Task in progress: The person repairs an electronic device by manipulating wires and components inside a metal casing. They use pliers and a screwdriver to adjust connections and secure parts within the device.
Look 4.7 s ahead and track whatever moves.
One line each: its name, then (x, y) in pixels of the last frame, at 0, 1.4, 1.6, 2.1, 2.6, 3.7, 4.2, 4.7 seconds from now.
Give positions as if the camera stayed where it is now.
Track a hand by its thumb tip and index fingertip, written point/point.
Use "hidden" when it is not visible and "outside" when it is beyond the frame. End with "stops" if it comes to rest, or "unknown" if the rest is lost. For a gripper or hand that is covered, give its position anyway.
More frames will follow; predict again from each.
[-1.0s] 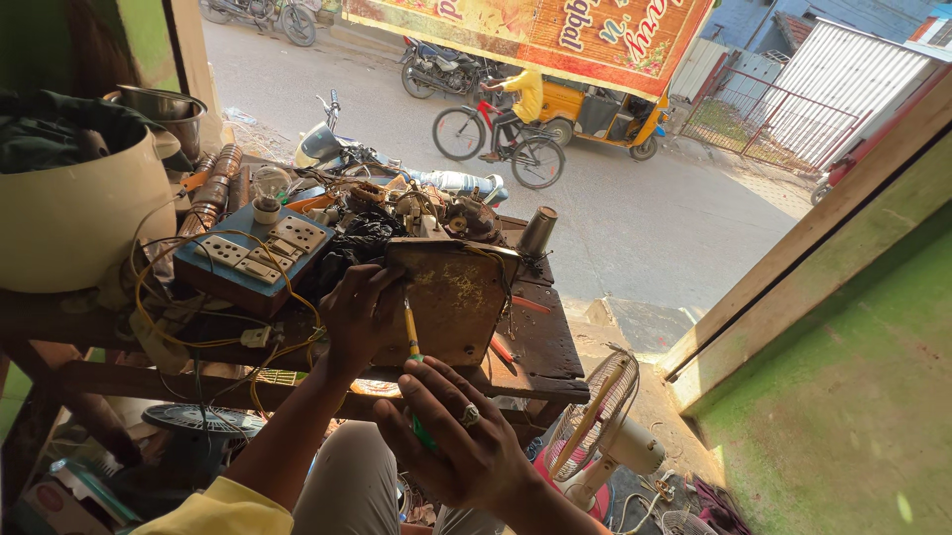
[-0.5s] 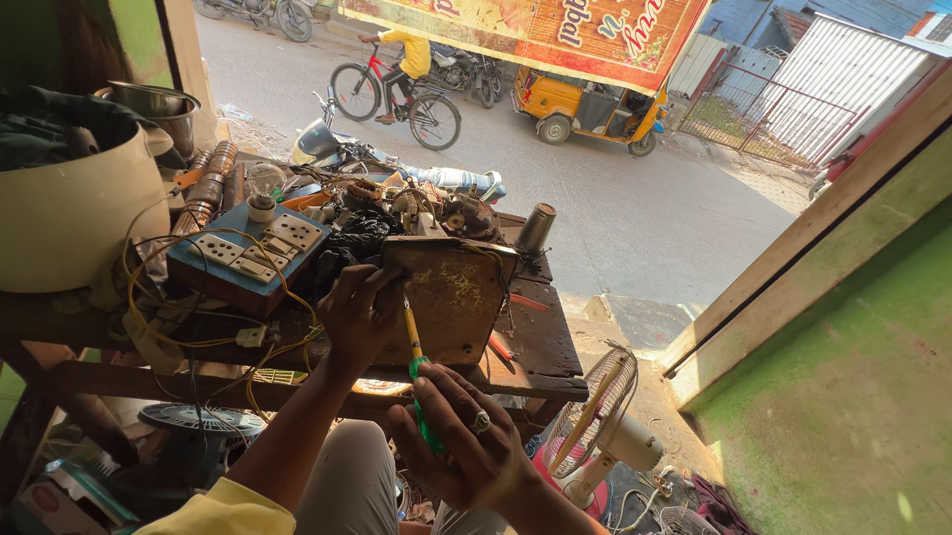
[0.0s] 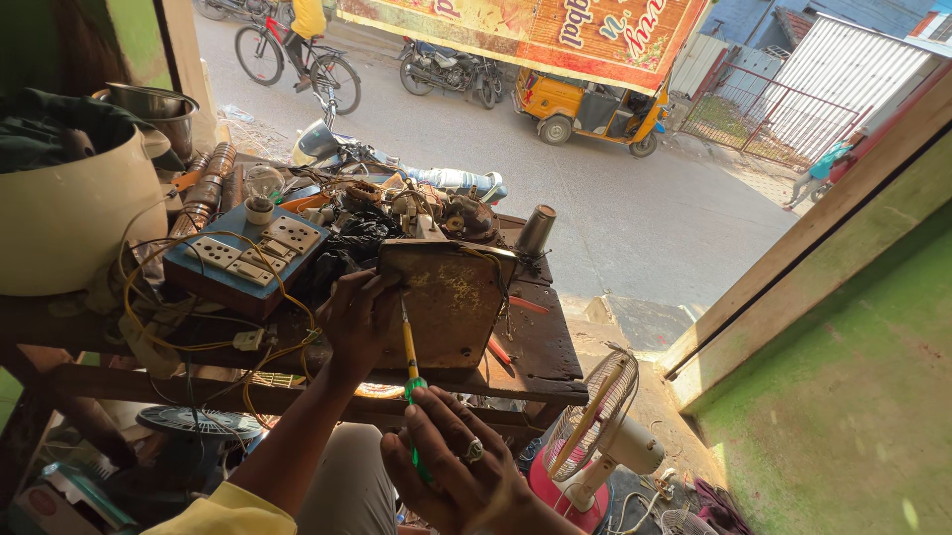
green-handled screwdriver: (415, 389) (410, 376) (410, 374) (412, 372) (405, 363) (399, 362) (420, 363) (418, 359)
right hand: (401, 459)/(388, 434) (384, 457)/(394, 447) (391, 468)/(404, 454) (382, 411)/(378, 399) (386, 441)/(372, 419) (368, 433)/(359, 416) (388, 390)/(383, 380) (393, 390)/(385, 381)

